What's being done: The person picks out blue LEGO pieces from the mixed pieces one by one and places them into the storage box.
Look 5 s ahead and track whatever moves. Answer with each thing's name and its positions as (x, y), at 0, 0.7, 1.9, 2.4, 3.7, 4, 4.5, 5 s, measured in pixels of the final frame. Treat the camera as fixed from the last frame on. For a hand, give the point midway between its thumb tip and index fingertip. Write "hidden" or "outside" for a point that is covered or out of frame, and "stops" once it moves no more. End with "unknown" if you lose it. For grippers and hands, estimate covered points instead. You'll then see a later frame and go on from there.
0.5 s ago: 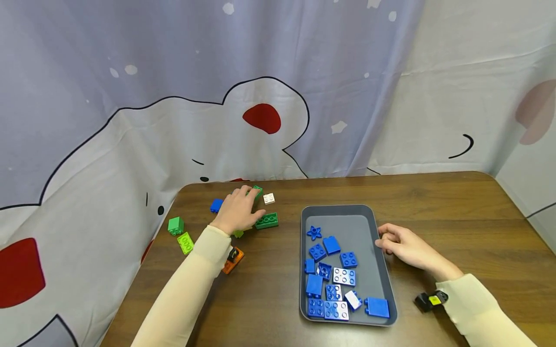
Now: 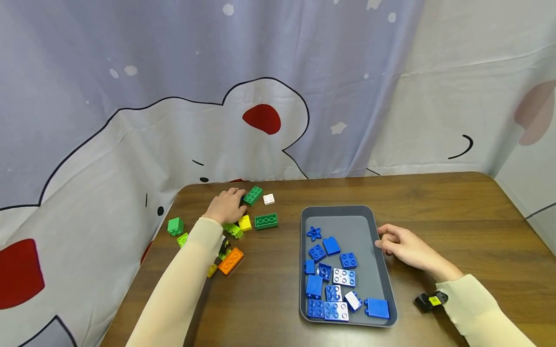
small blue LEGO brick: hidden hidden (278, 220) (302, 233) (310, 238) stops
left hand: (244, 198) (236, 209) (278, 218) (303, 232) (316, 238) (311, 230) (280, 209) (247, 203)

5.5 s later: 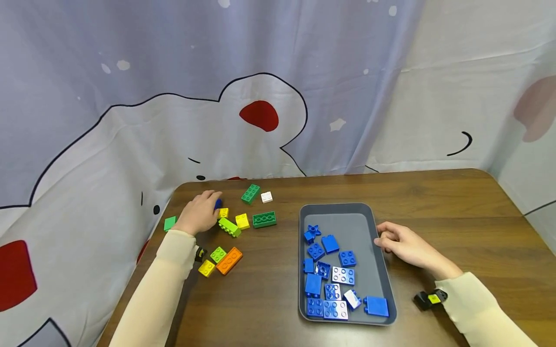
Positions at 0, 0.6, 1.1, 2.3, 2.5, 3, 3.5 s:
blue LEGO brick: (217, 203) (214, 206) (209, 208) (270, 216) (288, 225) (321, 240) (335, 253)
left hand: (220, 200) (214, 205) (211, 206) (272, 214) (289, 222) (323, 240) (337, 252)

